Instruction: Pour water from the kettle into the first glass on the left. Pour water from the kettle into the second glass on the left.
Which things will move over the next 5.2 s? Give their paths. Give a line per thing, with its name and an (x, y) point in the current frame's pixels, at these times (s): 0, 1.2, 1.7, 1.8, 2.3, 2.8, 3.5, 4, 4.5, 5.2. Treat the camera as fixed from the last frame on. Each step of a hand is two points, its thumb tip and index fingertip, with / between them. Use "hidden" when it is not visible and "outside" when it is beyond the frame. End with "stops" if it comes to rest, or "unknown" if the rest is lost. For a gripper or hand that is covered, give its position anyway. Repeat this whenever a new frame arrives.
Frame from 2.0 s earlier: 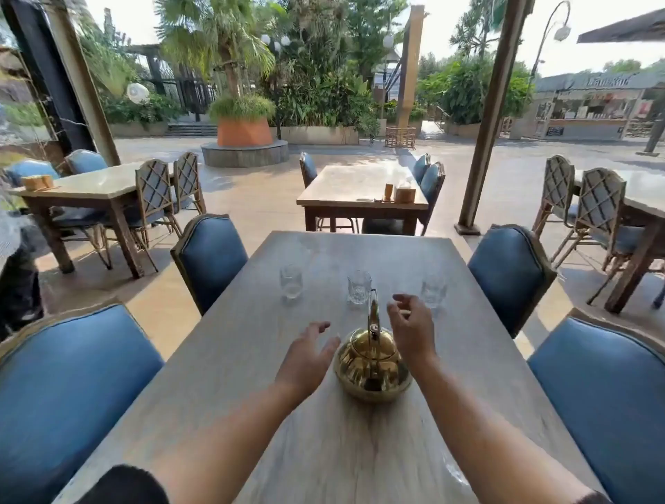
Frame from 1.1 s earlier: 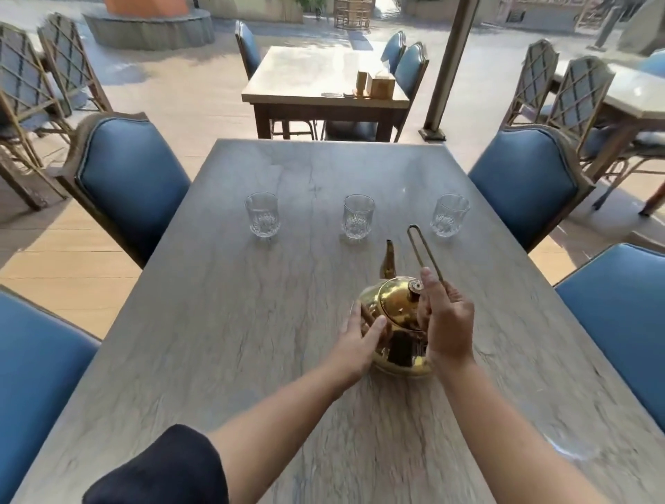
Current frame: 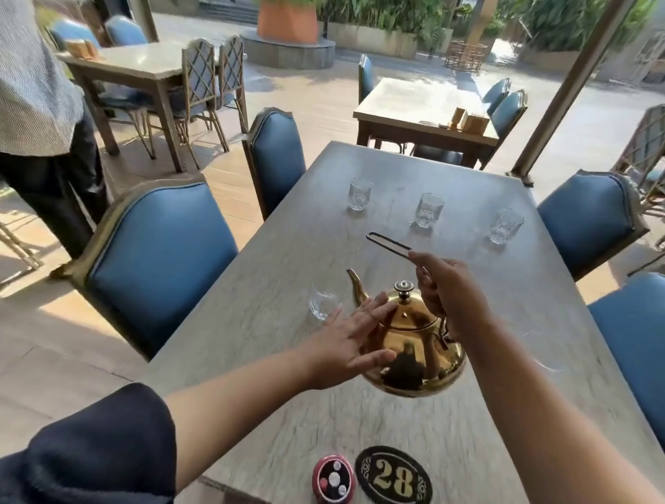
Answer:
golden kettle: (409, 343) (387, 329) (390, 329) (390, 328) (387, 333) (378, 342) (359, 361) (222, 322) (153, 237) (208, 172)
left hand: (395, 350)/(398, 297) (361, 340)/(372, 293) (364, 340)/(373, 292) (364, 339)/(373, 291) (361, 343)/(372, 294) (353, 350)/(369, 302) (350, 361)/(363, 315) (224, 322)/(245, 274) (164, 224)/(199, 212) (216, 161)/(240, 165)
right hand: (408, 251)/(428, 282) (350, 243)/(375, 265) (350, 243)/(371, 265) (350, 243)/(373, 265) (349, 244)/(373, 268) (349, 250)/(371, 277) (368, 273)/(382, 317) (240, 226)/(222, 271) (182, 166)/(154, 194) (233, 126)/(214, 139)

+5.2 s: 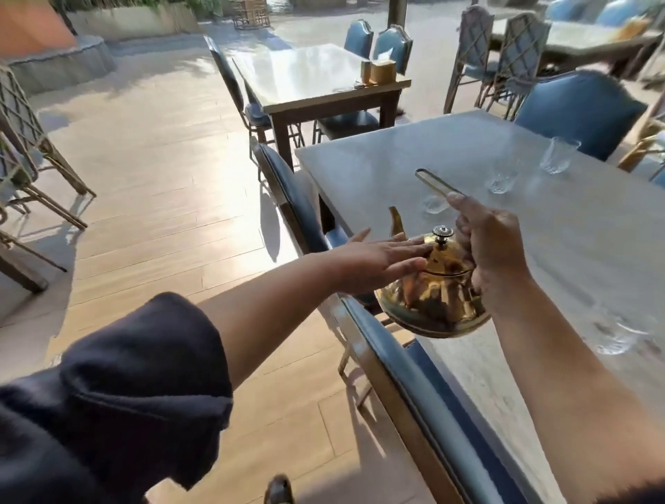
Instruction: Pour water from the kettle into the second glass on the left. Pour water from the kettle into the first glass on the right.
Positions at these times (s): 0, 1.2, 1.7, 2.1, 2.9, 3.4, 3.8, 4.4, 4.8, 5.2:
golden kettle: (435, 284) (430, 192) (432, 183) (433, 180) (433, 179) (433, 179) (433, 180) (432, 186) (432, 194) (433, 228)
left hand: (420, 259)/(432, 242) (419, 188)/(444, 177) (422, 182)/(446, 173) (421, 180)/(445, 171) (421, 178)/(444, 170) (419, 178)/(443, 169) (420, 178)/(444, 169) (422, 185)/(447, 178) (428, 194)/(453, 183) (429, 227)/(461, 205)
right hand: (451, 193)/(467, 230) (457, 135)/(457, 150) (450, 125)/(452, 135) (446, 123)/(449, 134) (443, 124)/(448, 136) (442, 124)/(447, 138) (441, 124)/(447, 138) (454, 133)/(455, 145) (472, 142)/(466, 161) (481, 163)/(479, 191)

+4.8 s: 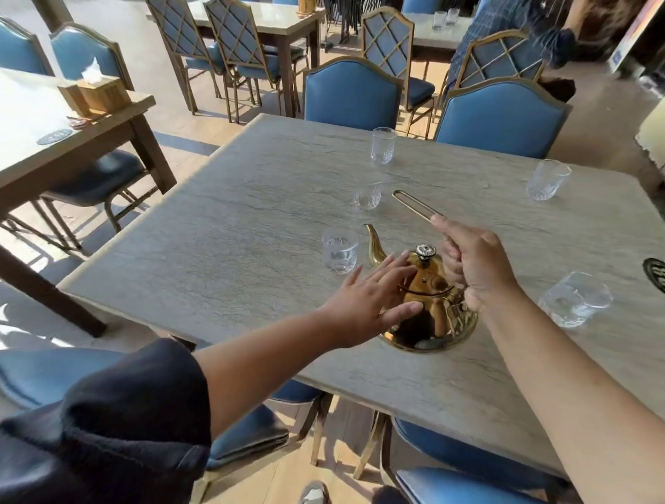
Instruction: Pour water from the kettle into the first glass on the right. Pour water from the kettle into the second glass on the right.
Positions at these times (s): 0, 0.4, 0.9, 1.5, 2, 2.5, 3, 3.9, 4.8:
golden kettle: (424, 301) (518, 380) outside outside outside outside outside outside (623, 65)
left hand: (419, 304)/(415, 263) (517, 385)/(499, 314) outside outside outside outside outside (664, 124)/(640, 104) (628, 64)/(603, 53)
right hand: (432, 215)/(459, 251) (532, 269)/(578, 320) outside outside outside outside outside (654, 74)/outside (616, 20)/(625, 30)

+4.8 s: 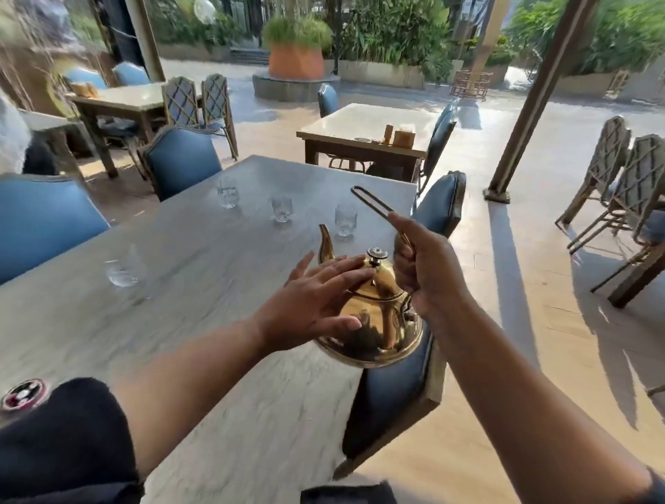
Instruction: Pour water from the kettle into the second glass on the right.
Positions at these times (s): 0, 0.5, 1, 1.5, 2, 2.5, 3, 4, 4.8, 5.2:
golden kettle: (370, 312) (415, 240) (437, 191) (415, 166) (379, 160) (352, 157) (339, 159) stops
left hand: (367, 315)/(377, 263) (419, 237)/(406, 206) (438, 191)/(424, 173) (414, 169)/(402, 153) (380, 164)/(363, 154) (357, 156)/(334, 154) (343, 154)/(320, 159) stops
right hand: (390, 214)/(406, 253) (418, 165)/(434, 189) (428, 140)/(444, 154) (402, 126)/(419, 134) (358, 130)/(376, 133) (326, 133)/(342, 135) (303, 143)/(320, 144) (296, 152)/(301, 161) (298, 152)/(310, 157) (300, 152)/(315, 154)

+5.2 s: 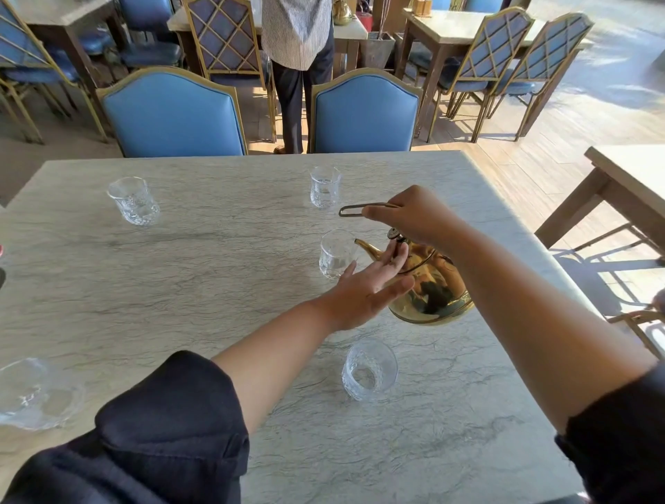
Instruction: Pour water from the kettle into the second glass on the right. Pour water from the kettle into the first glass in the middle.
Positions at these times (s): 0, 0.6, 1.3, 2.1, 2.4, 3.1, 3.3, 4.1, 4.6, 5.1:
golden kettle: (426, 281) (424, 287) (487, 326) (522, 403) (537, 438) outside outside outside outside outside
left hand: (414, 279)/(407, 241) (418, 284)/(413, 248) (496, 348)/(483, 284) (522, 433)/(511, 347) (534, 468)/(517, 375) outside/(511, 428) outside/(509, 435) outside/(491, 436) outside/(484, 433) outside/(478, 437)
right hand: (361, 208)/(390, 230) (384, 208)/(413, 235) (493, 232)/(523, 269) (524, 294)/(570, 346) (520, 325)/(574, 373) (488, 372)/(542, 420) (470, 377)/(523, 423) (428, 380)/(471, 421) (412, 378)/(458, 416) (404, 381)/(440, 402)

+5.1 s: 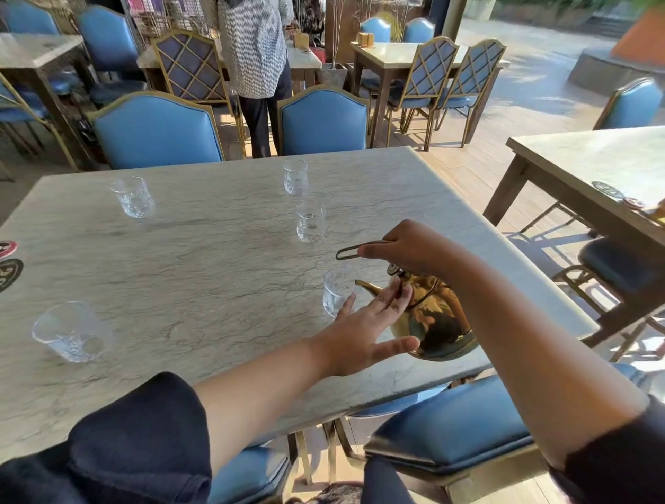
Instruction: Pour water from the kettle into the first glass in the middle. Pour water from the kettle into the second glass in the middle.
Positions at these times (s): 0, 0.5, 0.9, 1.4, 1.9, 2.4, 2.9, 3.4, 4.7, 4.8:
golden kettle: (432, 314) (434, 313) (438, 314) (443, 316) (461, 325) (428, 332) (170, 380) (42, 332) outside outside
left hand: (417, 340)/(409, 283) (419, 340)/(411, 283) (425, 341)/(413, 284) (440, 341)/(422, 285) (455, 333)/(448, 287) (429, 337)/(425, 270) (166, 376)/(198, 291) (25, 341)/(77, 266) outside outside
right hand: (356, 247)/(382, 263) (357, 247)/(389, 264) (361, 248)/(392, 264) (378, 246)/(410, 263) (428, 238)/(463, 263) (417, 191)/(438, 242) (149, 211)/(155, 271) (7, 194)/(24, 243) outside outside

